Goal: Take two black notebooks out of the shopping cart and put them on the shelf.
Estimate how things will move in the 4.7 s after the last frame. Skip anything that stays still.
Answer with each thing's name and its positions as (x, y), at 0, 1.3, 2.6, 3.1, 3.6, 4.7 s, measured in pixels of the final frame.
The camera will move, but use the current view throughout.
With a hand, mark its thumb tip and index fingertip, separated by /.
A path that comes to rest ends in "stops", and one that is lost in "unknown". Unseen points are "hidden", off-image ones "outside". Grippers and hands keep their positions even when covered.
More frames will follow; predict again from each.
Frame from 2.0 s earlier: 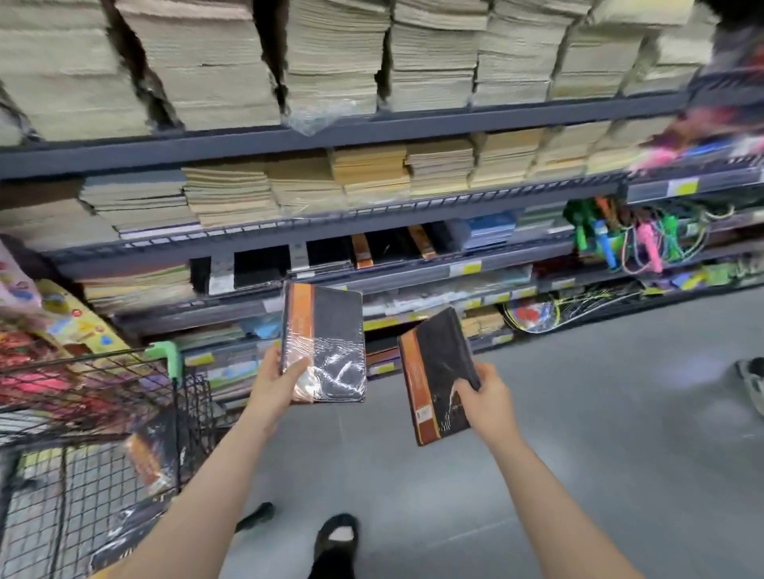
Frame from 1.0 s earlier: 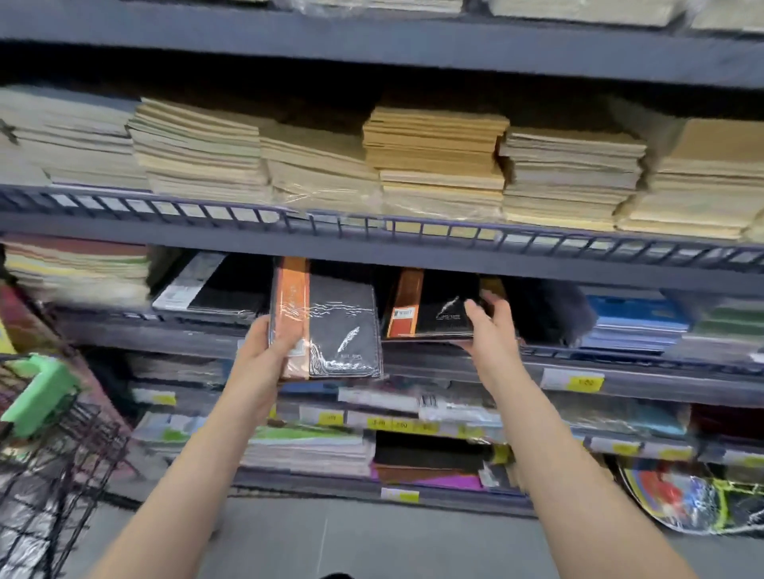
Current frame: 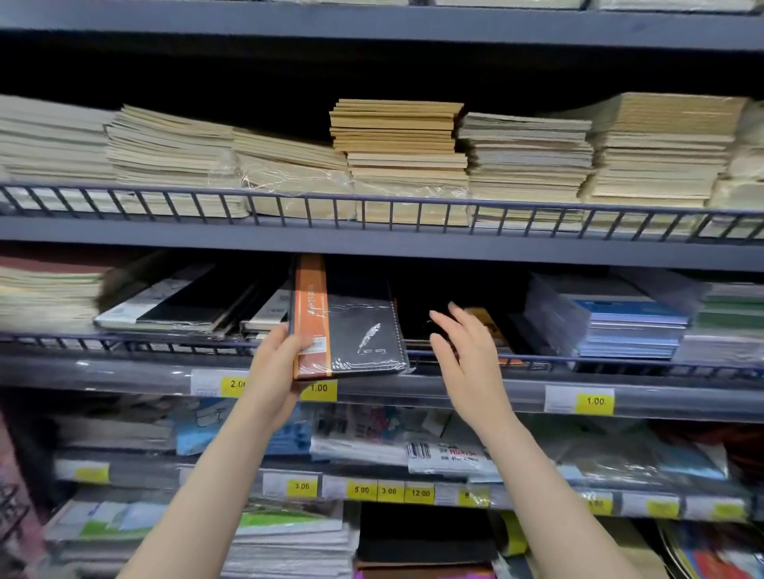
wide black notebook with orange-red stripe: (346, 318) (405, 315) stops
left hand: (311, 338)/(321, 327) (334, 350)/(326, 324) unknown
right hand: (434, 332)/(428, 310) (417, 347)/(419, 326) unknown

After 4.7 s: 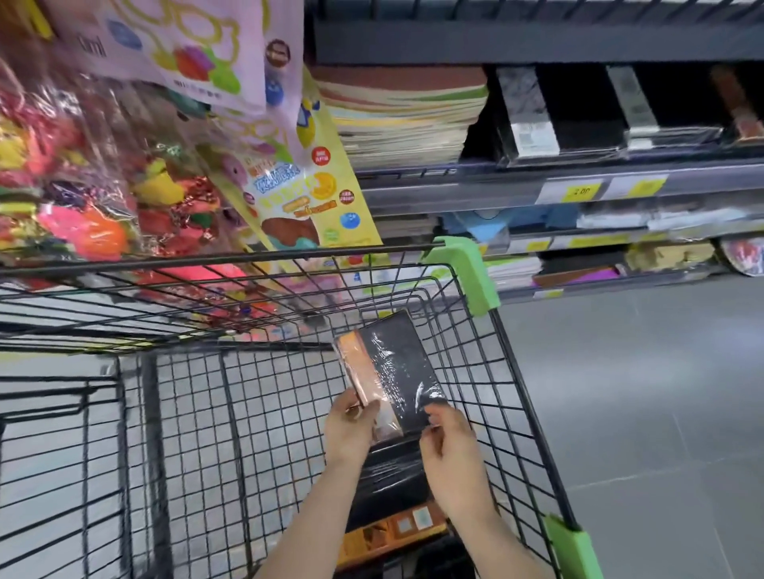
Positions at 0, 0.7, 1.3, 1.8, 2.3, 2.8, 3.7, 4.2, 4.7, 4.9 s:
wide black notebook with orange-red stripe: (389, 372) (360, 376) (516, 368) (530, 384) (604, 396) outside outside outside outside outside
narrow black notebook with orange band: (392, 504) (392, 504) (386, 511) (396, 511) (362, 455) (759, 371) outside (737, 150) (730, 170) outside
left hand: (377, 403)/(360, 390) (335, 387)/(337, 373) (369, 531)/(366, 468) (375, 522)/(371, 497) (349, 435)/(349, 389) (746, 330)/(710, 253) outside (718, 127)/(720, 87) (707, 153)/(726, 132) outside/(762, 156)
right hand: (424, 426)/(420, 400) (381, 390)/(405, 351) (539, 397)/(561, 383) (546, 408)/(580, 391) (627, 421)/(648, 392) outside outside outside outside outside

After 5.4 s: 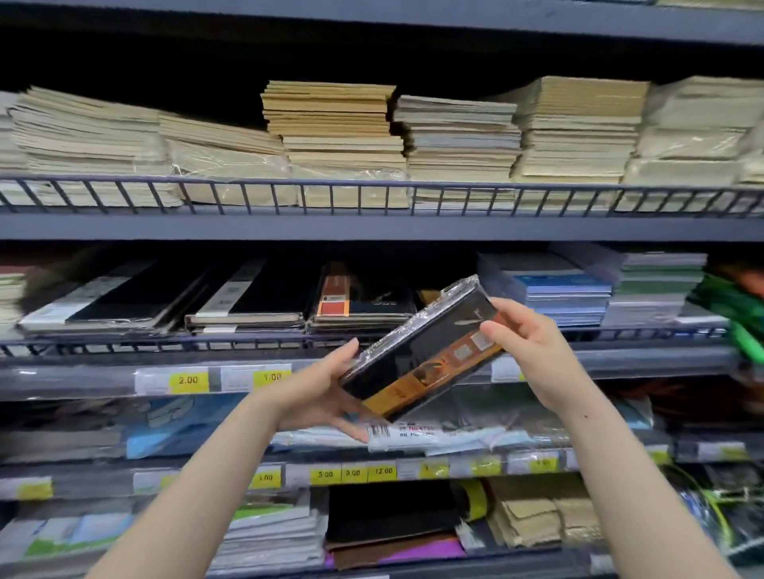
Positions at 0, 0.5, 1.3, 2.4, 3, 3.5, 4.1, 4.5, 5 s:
narrow black notebook with orange band: (424, 352) (474, 381) (516, 363) (497, 324) (454, 308) (451, 306) (458, 312) stops
left hand: (369, 346)/(398, 370) (437, 393)/(459, 367) (480, 367)/(496, 338) (434, 301)/(432, 318) (374, 315)/(370, 307) (373, 313)/(368, 304) (374, 320)/(366, 307) (258, 379)/(252, 391) unknown
right hand: (479, 323)/(467, 307) (557, 316)/(499, 323) (579, 386)/(569, 363) (544, 344)/(546, 328) (474, 311)/(475, 309) (453, 325)/(448, 326) (461, 336)/(468, 329) (445, 340)/(426, 321) unknown

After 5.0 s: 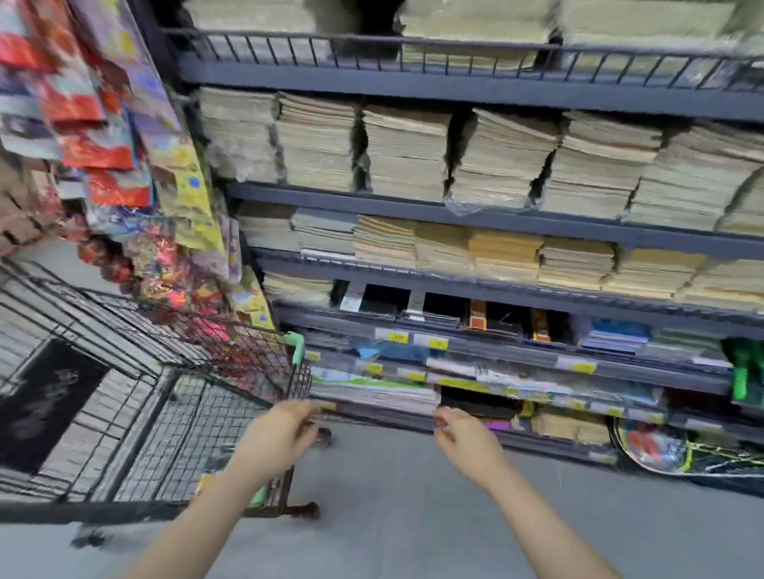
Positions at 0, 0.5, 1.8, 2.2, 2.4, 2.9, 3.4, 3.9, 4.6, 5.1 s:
narrow black notebook with orange band: (215, 475) (215, 475) (236, 482) (230, 404) (258, 390) (301, 384) (288, 391) (334, 411) (555, 451) (615, 408)
narrow black notebook with orange band: hidden (229, 453) (229, 453) (229, 453) (229, 453) (254, 467) (226, 440) (245, 365) (443, 377) (503, 354)
left hand: (319, 420)/(322, 403) (119, 455)/(133, 442) (217, 479)/(229, 465) (213, 413)/(223, 405) (227, 399)/(234, 402) (238, 461)/(244, 439) (218, 434)/(239, 412) (231, 361)/(247, 340) (426, 384)/(418, 361) (492, 344)/(484, 338)
right hand: (438, 428)/(429, 411) (287, 480)/(288, 453) (279, 429)/(294, 429) (217, 412)/(227, 412) (239, 397)/(241, 401) (283, 391)/(282, 401) (276, 401)/(271, 399) (332, 425)/(349, 404) (550, 488)/(580, 458) (639, 401)/(657, 423)

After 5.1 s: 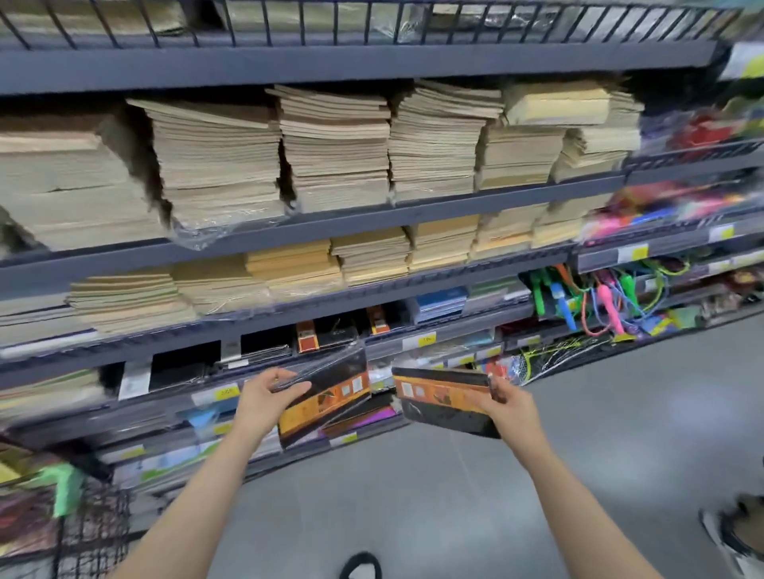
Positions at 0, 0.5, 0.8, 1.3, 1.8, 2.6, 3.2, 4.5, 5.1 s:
narrow black notebook with orange band: (446, 401) (442, 431) (443, 453) (439, 423) (416, 430) (436, 411) (442, 401) (433, 393) (422, 386)
narrow black notebook with orange band: (322, 395) (416, 481) (425, 501) (375, 473) (375, 421) (420, 399) (417, 377) (396, 347) (402, 379)
left hand: (310, 385)/(299, 381) (400, 415)/(387, 401) (414, 430)/(406, 439) (351, 410)/(339, 434) (363, 360)/(349, 374) (391, 374)/(396, 365) (384, 335)/(378, 349) (377, 337)/(379, 321) (414, 369)/(403, 380)
right hand: (460, 393)/(481, 406) (416, 371)/(449, 379) (399, 392)/(421, 395) (412, 366)/(425, 373) (375, 391)/(373, 387) (415, 369)/(408, 358) (426, 350)/(430, 358) (427, 344)/(423, 346) (430, 327)/(426, 325)

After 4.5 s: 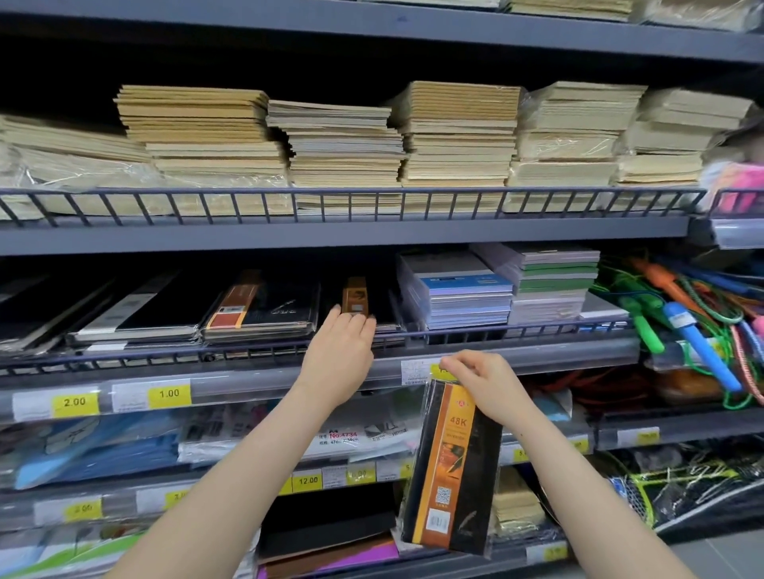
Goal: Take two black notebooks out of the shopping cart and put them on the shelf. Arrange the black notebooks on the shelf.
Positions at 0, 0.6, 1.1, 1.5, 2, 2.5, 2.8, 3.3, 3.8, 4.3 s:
narrow black notebook with orange band: (454, 463) (426, 429) (410, 340) (366, 296) stops
narrow black notebook with orange band: (365, 303) (344, 307) (344, 307) hidden hidden hidden hidden hidden hidden hidden
left hand: (358, 349)/(364, 321) (412, 391)/(388, 415) (349, 312)/(368, 340) (304, 359)/(316, 365) (336, 367)/(328, 328) (361, 348)/(312, 313) (366, 351)/(334, 313) (366, 360)/(332, 316) (361, 363)/(341, 310) (261, 388)/(231, 321)
right hand: (442, 357)/(436, 367) (443, 309)/(438, 313) (441, 378)/(444, 337) (381, 298)/(394, 280) (400, 336)/(407, 308) (387, 336)/(406, 301) (390, 334)/(402, 313) (367, 359)/(375, 312) (397, 349)/(403, 306) (326, 375)/(317, 320)

